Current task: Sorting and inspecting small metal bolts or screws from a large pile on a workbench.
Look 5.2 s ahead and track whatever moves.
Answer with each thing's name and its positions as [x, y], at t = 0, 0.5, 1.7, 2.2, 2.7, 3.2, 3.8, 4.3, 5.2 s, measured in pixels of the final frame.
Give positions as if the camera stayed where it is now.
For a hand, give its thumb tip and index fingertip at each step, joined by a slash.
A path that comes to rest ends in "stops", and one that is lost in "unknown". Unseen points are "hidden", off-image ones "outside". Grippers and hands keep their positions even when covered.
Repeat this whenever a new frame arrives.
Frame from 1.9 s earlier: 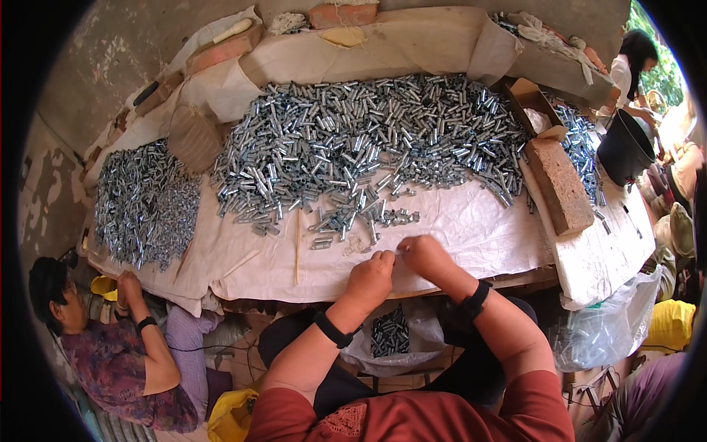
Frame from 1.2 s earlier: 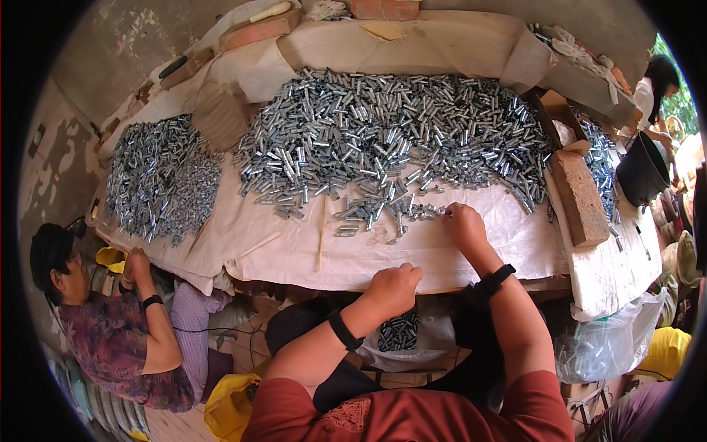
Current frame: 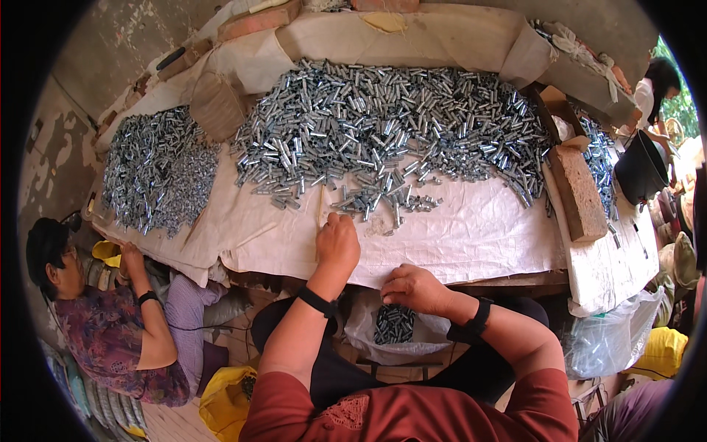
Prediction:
silver anchor bolt: hidden hidden hidden [390, 250] [397, 247] [397, 249] [400, 264] [403, 275] hidden
left hand: [346, 230]/[346, 223] [389, 239]/[389, 238] [393, 250]/[391, 248] [388, 249]/[386, 246] [390, 241]/[389, 242] [395, 247]/[392, 246] [390, 250]/[392, 246] [395, 268]/[398, 257] [393, 248]/[390, 241]
right hand: [389, 301]/[387, 294] [413, 245]/[407, 241] [398, 248]/[397, 253] [408, 260]/[407, 260] [408, 242]/[404, 243] [406, 242]/[403, 245] [411, 230]/[407, 226] [414, 229]/[418, 230] [408, 230]/[408, 234]

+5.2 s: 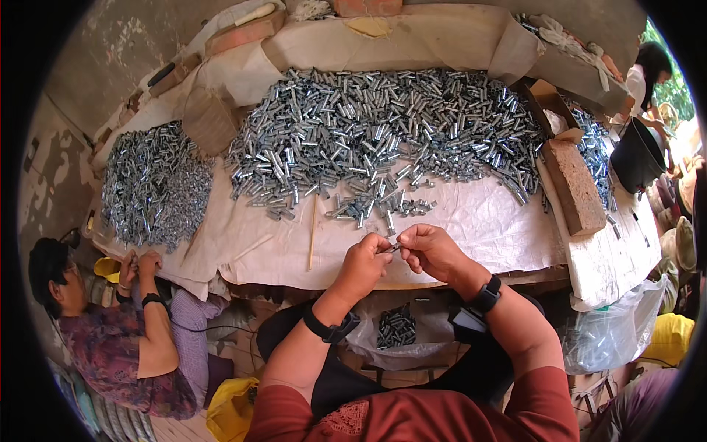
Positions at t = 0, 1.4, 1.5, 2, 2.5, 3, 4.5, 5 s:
silver anchor bolt: hidden hidden [362, 221] [389, 247] [395, 250] [397, 257] hidden hidden
left hand: [390, 254]/[386, 247] [351, 220]/[350, 213] [363, 229]/[360, 221] [389, 254]/[388, 245] [395, 257]/[394, 250] [393, 260]/[396, 256] [403, 251]/[401, 247] [396, 248]/[398, 247]
right hand: [404, 235]/[403, 240] [431, 215]/[431, 211] [427, 216]/[430, 215] [412, 235]/[402, 236] [410, 236]/[408, 242] [404, 245]/[397, 248] [416, 233]/[412, 237] [408, 242]/[402, 244]

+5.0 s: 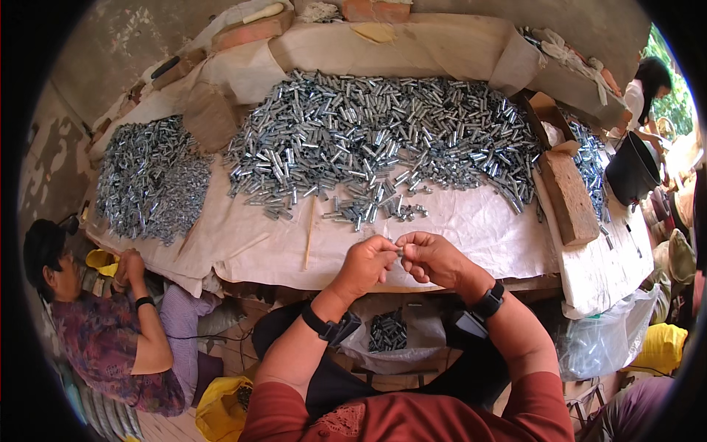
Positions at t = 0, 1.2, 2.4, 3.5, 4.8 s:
left hand: [393, 251]/[395, 250] [377, 245]/[371, 237] [391, 254]/[391, 251] [363, 236]/[361, 228] [362, 243]/[358, 241]
right hand: [406, 246]/[399, 248] [426, 216]/[431, 214] [398, 244]/[395, 246] [410, 220]/[418, 218] [388, 246]/[383, 247]

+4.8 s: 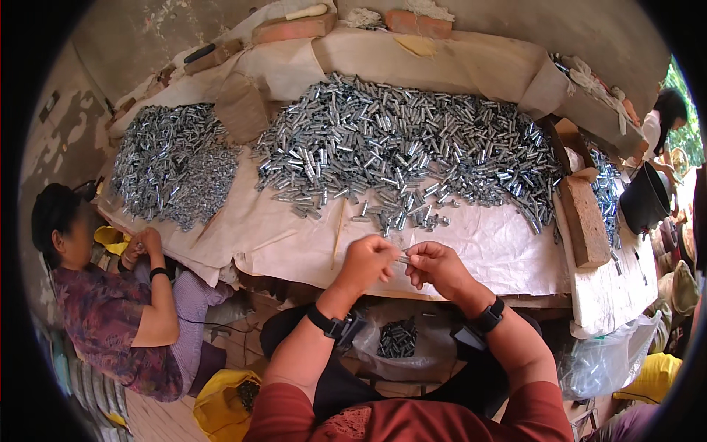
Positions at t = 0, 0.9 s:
thin wooden stick: [339, 234] [376, 248]
left hand: [391, 248]/[386, 246] [366, 271]/[361, 269]
right hand: [415, 253]/[410, 254] [397, 259]/[396, 261]

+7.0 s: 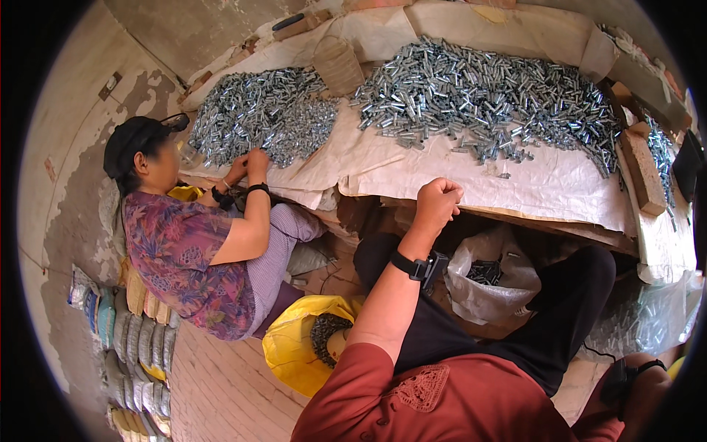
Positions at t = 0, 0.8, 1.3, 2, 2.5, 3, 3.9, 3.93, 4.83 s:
left hand: [461, 190]/[460, 191] [464, 191]/[462, 192] [464, 191]/[462, 192] [464, 192]/[462, 193] [465, 194]/[463, 194] [466, 194]/[464, 196] [468, 197]/[466, 196] [467, 198]/[465, 197] [479, 178]/[479, 181]
right hand: [624, 419]/[636, 389] [623, 376]/[621, 347] [613, 348]/[605, 323] [598, 321]/[586, 302] [581, 304]/[567, 288] [560, 290]/[545, 277] [561, 268]/[551, 263] [565, 264]/[557, 262] [497, 223]/[488, 226]

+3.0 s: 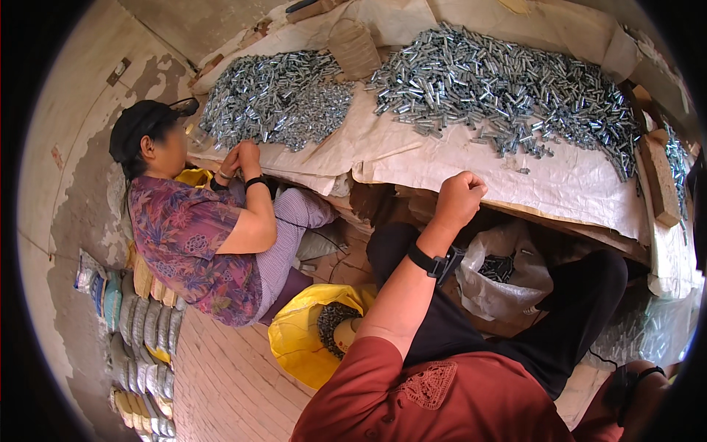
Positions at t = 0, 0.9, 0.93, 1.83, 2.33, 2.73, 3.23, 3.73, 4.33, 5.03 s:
thin wooden stick: hidden hidden hidden [520, 210] [466, 159] [434, 143] stops
left hand: [485, 187]/[483, 189] [487, 191]/[485, 189] [486, 192]/[484, 190] [501, 172]/[500, 176] [421, 137]/[419, 135] [416, 139]/[417, 140] [448, 142]/[449, 144] [486, 171]/[482, 167] [499, 181]/[502, 175] [523, 182]/[521, 178]
right hand: [580, 300]/[567, 285] [581, 276]/[572, 269] [585, 271]/[577, 268] [516, 220]/[506, 222] [488, 196]/[487, 201] [453, 168]/[456, 170] [497, 152]/[500, 134] [551, 158]/[545, 140] [548, 178]/[539, 172] [549, 181]/[549, 181]

